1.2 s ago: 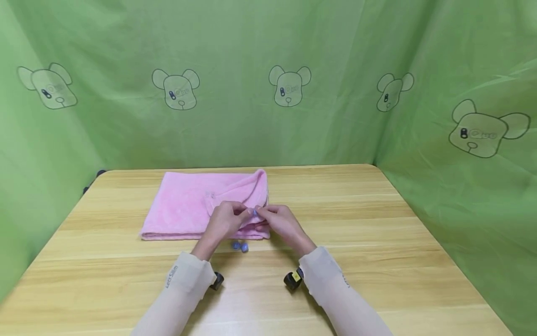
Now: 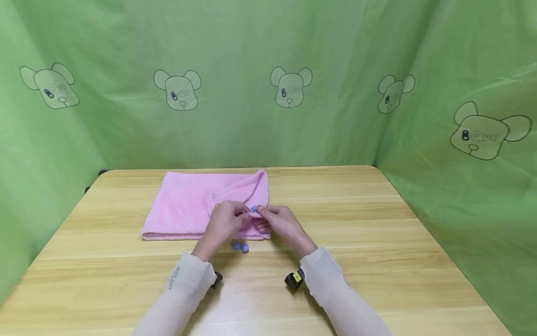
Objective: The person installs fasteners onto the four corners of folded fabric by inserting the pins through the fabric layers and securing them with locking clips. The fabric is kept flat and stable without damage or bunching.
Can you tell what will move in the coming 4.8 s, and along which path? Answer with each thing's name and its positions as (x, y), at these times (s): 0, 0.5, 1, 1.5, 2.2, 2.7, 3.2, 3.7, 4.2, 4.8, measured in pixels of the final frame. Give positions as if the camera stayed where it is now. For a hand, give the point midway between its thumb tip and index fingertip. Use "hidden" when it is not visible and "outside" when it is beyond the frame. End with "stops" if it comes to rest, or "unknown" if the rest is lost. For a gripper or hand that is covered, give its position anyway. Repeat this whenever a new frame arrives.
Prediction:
left hand: (263, 214) (230, 202) (229, 204) (255, 221) (260, 232) (255, 225) (254, 221) (266, 215) stops
right hand: (269, 211) (274, 212) (274, 213) (273, 219) (272, 220) (274, 220) (275, 216) (272, 210) (273, 209) (288, 219)

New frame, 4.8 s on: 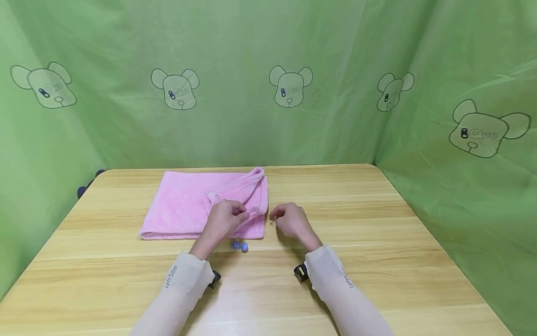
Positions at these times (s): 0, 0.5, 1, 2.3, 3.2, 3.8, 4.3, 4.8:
right hand: (288, 219) (291, 224) (293, 223) (272, 219) (269, 221) stops

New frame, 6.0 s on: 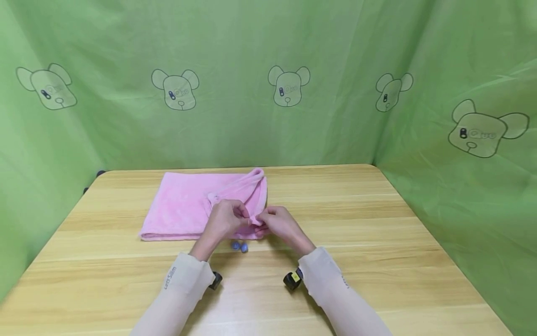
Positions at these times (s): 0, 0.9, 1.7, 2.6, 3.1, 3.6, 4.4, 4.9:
blue locking clip: (236, 246) (236, 246) (236, 246) (236, 246) (236, 246) (236, 246) (236, 246) (237, 232)
left hand: (262, 220) (260, 213) (262, 217) (260, 214) (262, 217) (263, 219) (258, 214) (254, 244)

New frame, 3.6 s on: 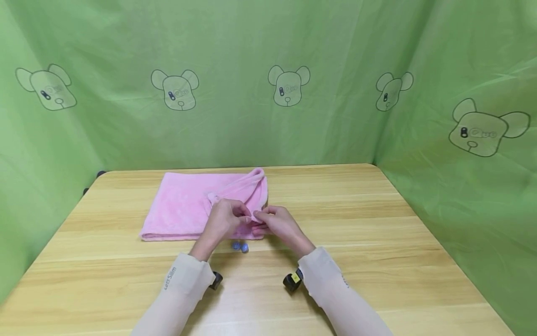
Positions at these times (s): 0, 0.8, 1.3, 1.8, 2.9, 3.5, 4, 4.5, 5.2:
blue locking clip: (236, 246) (236, 246) (237, 232) (238, 219) (246, 211) (247, 210) (247, 212) (252, 212) (252, 213)
left hand: (264, 219) (258, 214) (255, 245) (254, 223) (259, 208) (260, 208) (263, 209) stops

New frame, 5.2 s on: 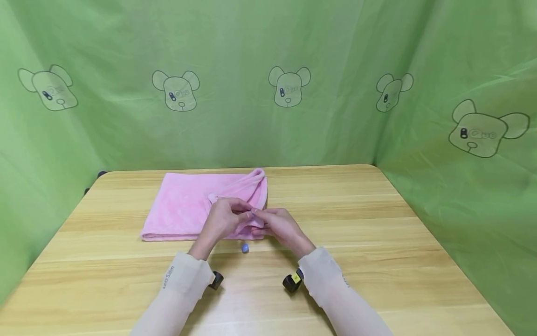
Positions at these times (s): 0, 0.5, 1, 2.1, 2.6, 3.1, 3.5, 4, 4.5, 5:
small clear fastener pin: hidden hidden hidden hidden hidden hidden (272, 224) (270, 224) (266, 231) (261, 235)
left hand: (266, 212) (267, 215) (252, 210) (241, 209) (268, 223) (265, 223) stops
right hand: (265, 214) (266, 214) (270, 210) (276, 234) (272, 228) unknown

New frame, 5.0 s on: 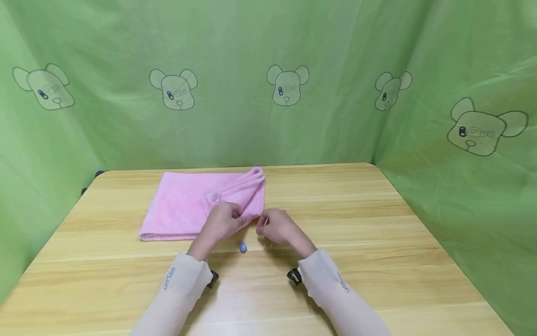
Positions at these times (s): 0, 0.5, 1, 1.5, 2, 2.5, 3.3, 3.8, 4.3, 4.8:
small clear fastener pin: (259, 234) (265, 249) (258, 230) (252, 220) hidden hidden hidden hidden hidden hidden
left hand: (261, 219) (261, 219) (260, 219) (260, 219) (261, 219) (261, 220) (262, 221) (261, 221) (263, 223) (259, 230)
right hand: (273, 230) (280, 242) (272, 228) (268, 225) (266, 225) (265, 224) (263, 223) (263, 220) stops

